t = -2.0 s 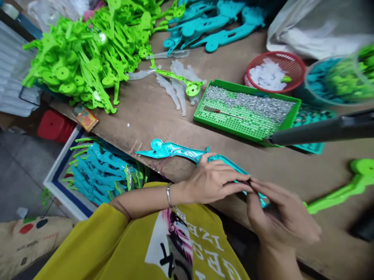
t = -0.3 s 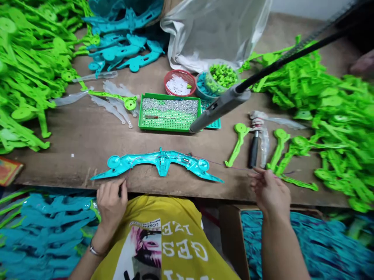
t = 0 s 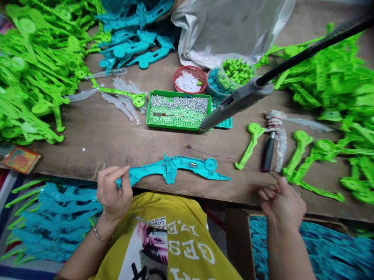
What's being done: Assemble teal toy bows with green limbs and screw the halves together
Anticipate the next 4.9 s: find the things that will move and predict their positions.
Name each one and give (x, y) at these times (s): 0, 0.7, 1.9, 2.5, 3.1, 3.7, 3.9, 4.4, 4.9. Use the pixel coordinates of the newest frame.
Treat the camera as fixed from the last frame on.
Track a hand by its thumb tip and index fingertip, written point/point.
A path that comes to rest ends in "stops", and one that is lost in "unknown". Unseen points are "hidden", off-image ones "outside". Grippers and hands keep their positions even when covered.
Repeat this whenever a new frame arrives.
thin red and black wire: (234, 163) (206, 170) (214, 175) (215, 173) (213, 170) stops
left hand: (127, 169)/(129, 165) (147, 151)/(144, 147) (169, 165)/(170, 147) (156, 156)/(161, 154) (162, 160)/(168, 157) (152, 167)/(154, 160) (152, 173)/(153, 169) (158, 173)/(154, 168) (161, 171)/(158, 169)
right hand: (276, 175)/(279, 186) (182, 167)/(182, 166) (167, 164)/(161, 163) (170, 169)/(169, 151) (173, 161)/(166, 157) (184, 163)/(181, 167) (180, 164)/(178, 169) (176, 161)/(174, 163) (178, 163)/(175, 165)

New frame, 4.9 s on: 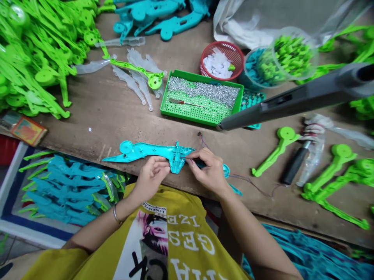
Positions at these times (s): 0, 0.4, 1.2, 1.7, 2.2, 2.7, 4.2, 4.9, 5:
thin red and black wire: (231, 174) (235, 177) (233, 175) (232, 173) (231, 173) (229, 171) (184, 154) stops
left hand: (170, 165)/(166, 161) (176, 155)/(176, 161) (170, 158)/(171, 163) (170, 158)/(169, 155) (167, 154)/(168, 156) (155, 147)/(162, 146) (110, 140)/(112, 136) (99, 140)/(93, 137) (98, 141)/(91, 137)
right hand: (189, 159)/(186, 161) (192, 162)/(191, 163) (190, 161)/(185, 163) (186, 159)/(181, 160) (184, 159)/(181, 160) (185, 161)/(181, 158) (210, 160)/(209, 145) (199, 157)/(192, 143) (193, 156)/(192, 137)

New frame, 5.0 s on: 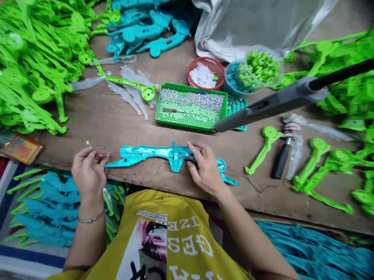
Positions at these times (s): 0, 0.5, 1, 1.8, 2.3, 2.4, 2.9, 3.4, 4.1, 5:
teal toy bow half: (176, 156) (191, 160) stops
thin red and black wire: (180, 158) (198, 160) (192, 160) (199, 150) (169, 145) (172, 146) (166, 143) (167, 142) (197, 155) (199, 155)
green bow limb with round hub: hidden hidden hidden hidden hidden hidden (27, 111) (76, 125) (121, 144) (134, 150)
left hand: (97, 154)/(90, 150) (105, 149)/(101, 148) (131, 144)/(129, 144) (126, 87)/(135, 83) (89, 97)/(95, 89) (57, 96)/(63, 85) (56, 102)/(49, 89) (35, 129)/(30, 123) (122, 149)/(118, 140) (136, 146)/(117, 137)
right hand: (190, 161)/(187, 143) (208, 160)/(203, 152) (139, 149)/(139, 144) (162, 142)/(166, 148) (167, 145)/(170, 147) (168, 147)/(171, 148) (162, 145)/(165, 147) (163, 141)/(166, 143) (161, 145)/(162, 146) (162, 146)/(162, 147)

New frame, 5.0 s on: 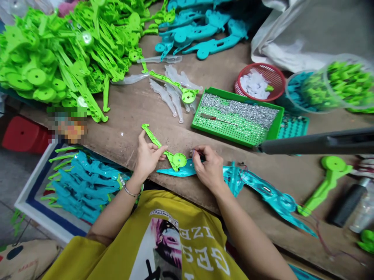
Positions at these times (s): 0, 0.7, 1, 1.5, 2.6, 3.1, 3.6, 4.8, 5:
thin red and black wire: (240, 171) (239, 172) (239, 175) (237, 173) (227, 176) (231, 177) (234, 177) stops
left hand: (168, 146)/(148, 133) (182, 174)/(181, 156) (180, 187)/(183, 157) (181, 182)/(162, 153) (162, 160)/(157, 143) (170, 157)/(165, 148) stops
right hand: (195, 152)/(194, 153) (196, 154)/(194, 155) (195, 156)/(194, 158) (174, 154)/(175, 157) (172, 152)/(170, 155) (172, 155)/(171, 160) (173, 156)/(171, 159) (174, 166)/(170, 161) (178, 169)/(172, 165)

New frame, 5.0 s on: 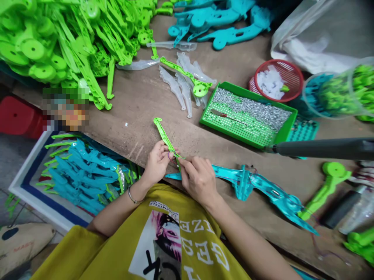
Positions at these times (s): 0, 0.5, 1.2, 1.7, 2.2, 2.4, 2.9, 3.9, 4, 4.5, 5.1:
thin red and black wire: (243, 179) (243, 178) (243, 177) (243, 178) (245, 177) (250, 180) (248, 179) (249, 179) stops
left hand: (178, 153)/(171, 144) (180, 153)/(168, 141) (180, 153)/(167, 140) (173, 154)/(164, 139) (189, 179)/(195, 163) (188, 180)/(192, 165) (193, 184)/(195, 166) (194, 182)/(198, 167) (194, 181)/(199, 166) (193, 181)/(200, 167) (194, 180)/(203, 168)
right hand: (183, 164)/(177, 160) (188, 164)/(183, 164) (185, 169)/(182, 164) (193, 171)/(188, 169) (195, 170)/(189, 168) (200, 167)/(196, 168) (202, 166)/(200, 169) (206, 170)/(201, 170) (210, 172)/(200, 170) (212, 170)/(208, 172) (219, 172)/(212, 171)

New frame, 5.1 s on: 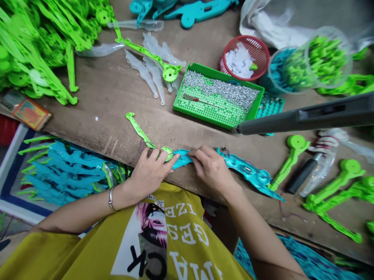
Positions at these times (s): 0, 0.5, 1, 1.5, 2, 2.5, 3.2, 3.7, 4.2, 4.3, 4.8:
thin red and black wire: (220, 157) (220, 159) (220, 157) (211, 157) (199, 158) (200, 155) (200, 153) (201, 153) (152, 150) stops
left hand: (170, 167)/(178, 155) (169, 168)/(177, 155) (169, 168)/(177, 155) (168, 177)/(167, 159) (132, 152)/(130, 143) (142, 139)/(146, 135) (132, 141)/(136, 138) (136, 147)/(144, 138) (134, 149)/(143, 139) (131, 148)/(140, 138) (138, 149)/(146, 138)
right hand: (193, 157)/(187, 157) (202, 157)/(198, 159) (203, 159)/(197, 158) (174, 140)/(167, 139) (144, 143)/(142, 146) (147, 137)/(150, 135) (143, 131)/(142, 133) (142, 129)/(139, 131) (139, 129)/(137, 132) (141, 128)/(138, 131) (143, 130)/(137, 133)

